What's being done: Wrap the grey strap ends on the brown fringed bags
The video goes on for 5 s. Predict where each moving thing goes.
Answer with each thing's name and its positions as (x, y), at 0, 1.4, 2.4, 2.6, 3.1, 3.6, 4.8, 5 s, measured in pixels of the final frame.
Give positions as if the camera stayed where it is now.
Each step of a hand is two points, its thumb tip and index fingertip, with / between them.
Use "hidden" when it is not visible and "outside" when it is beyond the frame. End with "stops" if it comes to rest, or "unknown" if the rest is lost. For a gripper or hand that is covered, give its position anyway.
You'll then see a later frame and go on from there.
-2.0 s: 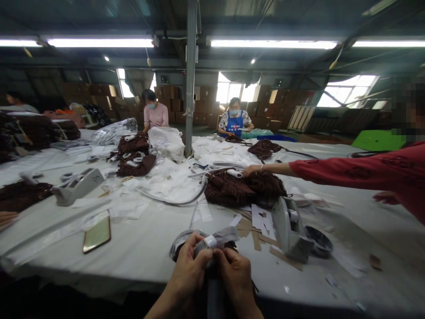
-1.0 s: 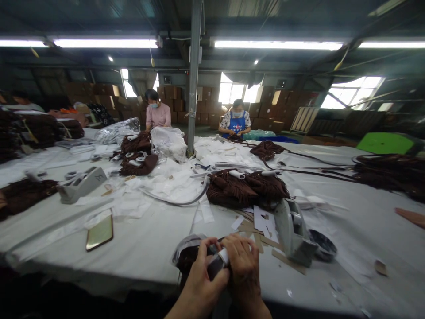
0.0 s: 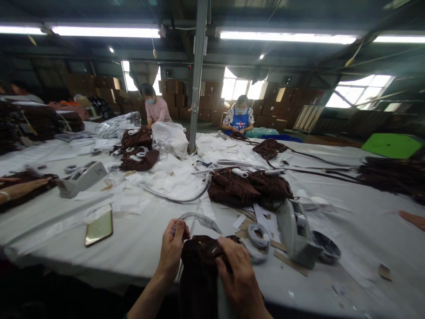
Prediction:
brown fringed bag: (203, 275) (219, 249) stops
grey plastic-sleeved strap: (196, 219) (216, 250) (217, 254) (211, 254) (208, 251) (209, 253) (226, 203) (228, 206)
left hand: (183, 219)/(185, 229) (195, 244)/(186, 249) (194, 258)/(183, 260) (193, 258)/(184, 259) (177, 249)/(179, 263) (183, 250)/(180, 266) unknown
right hand: (223, 256)/(222, 240) (221, 238)/(214, 238) (220, 240)/(213, 241) (219, 239)/(213, 241) (219, 238)/(213, 238) (218, 239)/(213, 238) (200, 204)/(203, 204) unknown

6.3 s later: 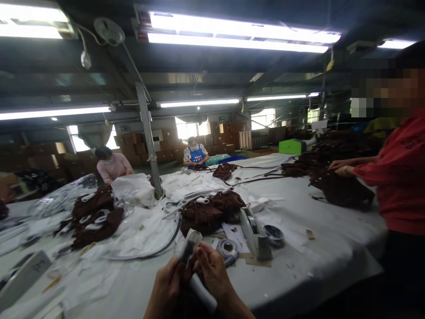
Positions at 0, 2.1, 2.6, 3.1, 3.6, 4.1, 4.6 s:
grey plastic-sleeved strap: (189, 248) hidden (186, 252) (178, 230) (170, 228) (173, 236) (172, 242)
right hand: (199, 250)/(191, 249) (281, 243)/(280, 245) (216, 252)/(212, 249) (187, 228)/(183, 225) (170, 230)/(173, 233) (183, 245)/(175, 239) (176, 246)/(177, 249)

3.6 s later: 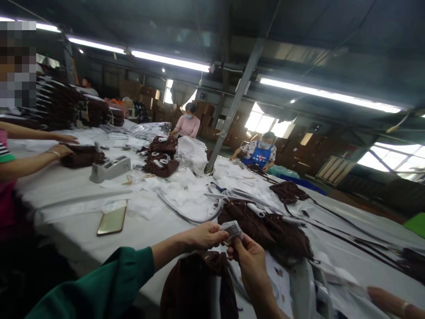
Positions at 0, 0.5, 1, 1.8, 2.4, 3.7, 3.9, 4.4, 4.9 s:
grey plastic-sleeved strap: (230, 230) (231, 242) (226, 247) (221, 249) (227, 258) (228, 269) (226, 270) (218, 265) (218, 268)
left hand: (234, 234)/(224, 243) (233, 245)/(224, 257) (228, 248)/(222, 254) (226, 247)/(221, 258) (225, 263)/(223, 274) (224, 280)/(231, 274) (223, 280)/(227, 278) (220, 280)/(212, 275) (220, 282)/(213, 276)
right hand: (231, 233)/(228, 235) (238, 263)/(229, 245) (229, 256)/(224, 254) (224, 263)/(223, 253) (225, 255)/(225, 263) (233, 264)/(233, 263) (231, 265)/(231, 259) (224, 267)/(223, 258) (225, 274)/(227, 262)

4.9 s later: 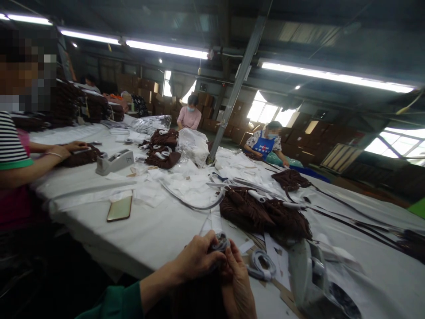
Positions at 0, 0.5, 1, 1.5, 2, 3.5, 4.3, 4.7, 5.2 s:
grey plastic-sleeved strap: (220, 243) (222, 249) (209, 239) (216, 248) (218, 254) (207, 219) (206, 228) stops
left hand: (222, 254)/(215, 250) (223, 265)/(222, 254) (211, 244)/(209, 253) (222, 251)/(222, 261) (219, 257)/(223, 255) (207, 218)/(208, 226) (204, 225)/(207, 232) (203, 224)/(204, 232) (202, 223)/(203, 231)
right hand: (225, 247)/(228, 239) (225, 247)/(228, 243) (230, 241)/(231, 240) (221, 242)/(213, 247) (226, 243)/(217, 249) (206, 223)/(209, 215) (230, 229)/(232, 228) (236, 242)/(236, 238) (240, 245)/(240, 238)

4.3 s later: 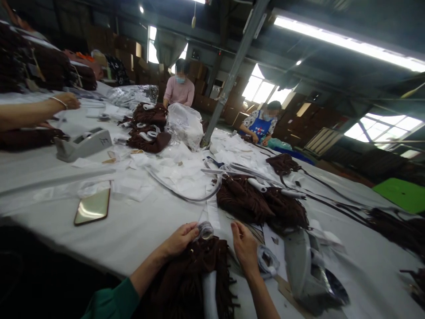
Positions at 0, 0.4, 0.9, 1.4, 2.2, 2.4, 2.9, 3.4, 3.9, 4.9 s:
grey plastic-sleeved strap: (205, 230) (204, 228) (204, 228) (203, 228) (203, 227) (203, 228) (203, 228) (203, 227) (203, 227) (197, 219)
small cardboard strip: hidden hidden hidden hidden (245, 248) (256, 240) (229, 237) (209, 234) (207, 232) hidden
left hand: (203, 229)/(205, 234) (201, 227)/(203, 233) (201, 226)/(201, 233) (200, 227)/(201, 233) (200, 226)/(200, 233) (200, 226)/(201, 233) (200, 226)/(201, 234) (201, 226)/(199, 234) (200, 226)/(199, 235) (195, 224)/(193, 232)
right hand: (232, 226)/(232, 222) (235, 236)/(234, 230) (240, 239)/(239, 231) (251, 259)/(245, 248) (250, 247)/(249, 247) (257, 234)/(254, 235) (230, 239)/(226, 238) (209, 233)/(208, 242) (210, 232)/(207, 241) (201, 223)/(201, 231)

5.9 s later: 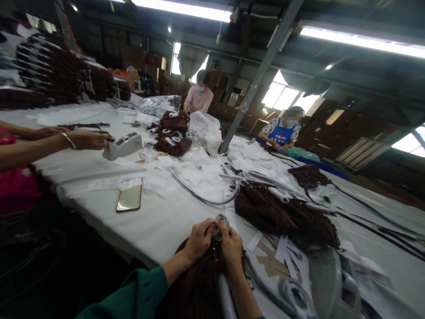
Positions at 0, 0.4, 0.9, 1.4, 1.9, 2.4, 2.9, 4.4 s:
left hand: (214, 226)/(218, 225) (220, 226)/(223, 222) (221, 226)/(221, 223) (211, 225)/(213, 227) (219, 226)/(217, 224) (215, 223)/(214, 228) (214, 223)/(213, 227) (220, 232)/(217, 235)
right hand: (222, 221)/(219, 232) (224, 223)/(217, 224) (222, 222)/(217, 225) (217, 222)/(213, 227) (221, 223)/(215, 224) (220, 222)/(215, 228) (219, 223)/(215, 228) (219, 228)/(224, 216)

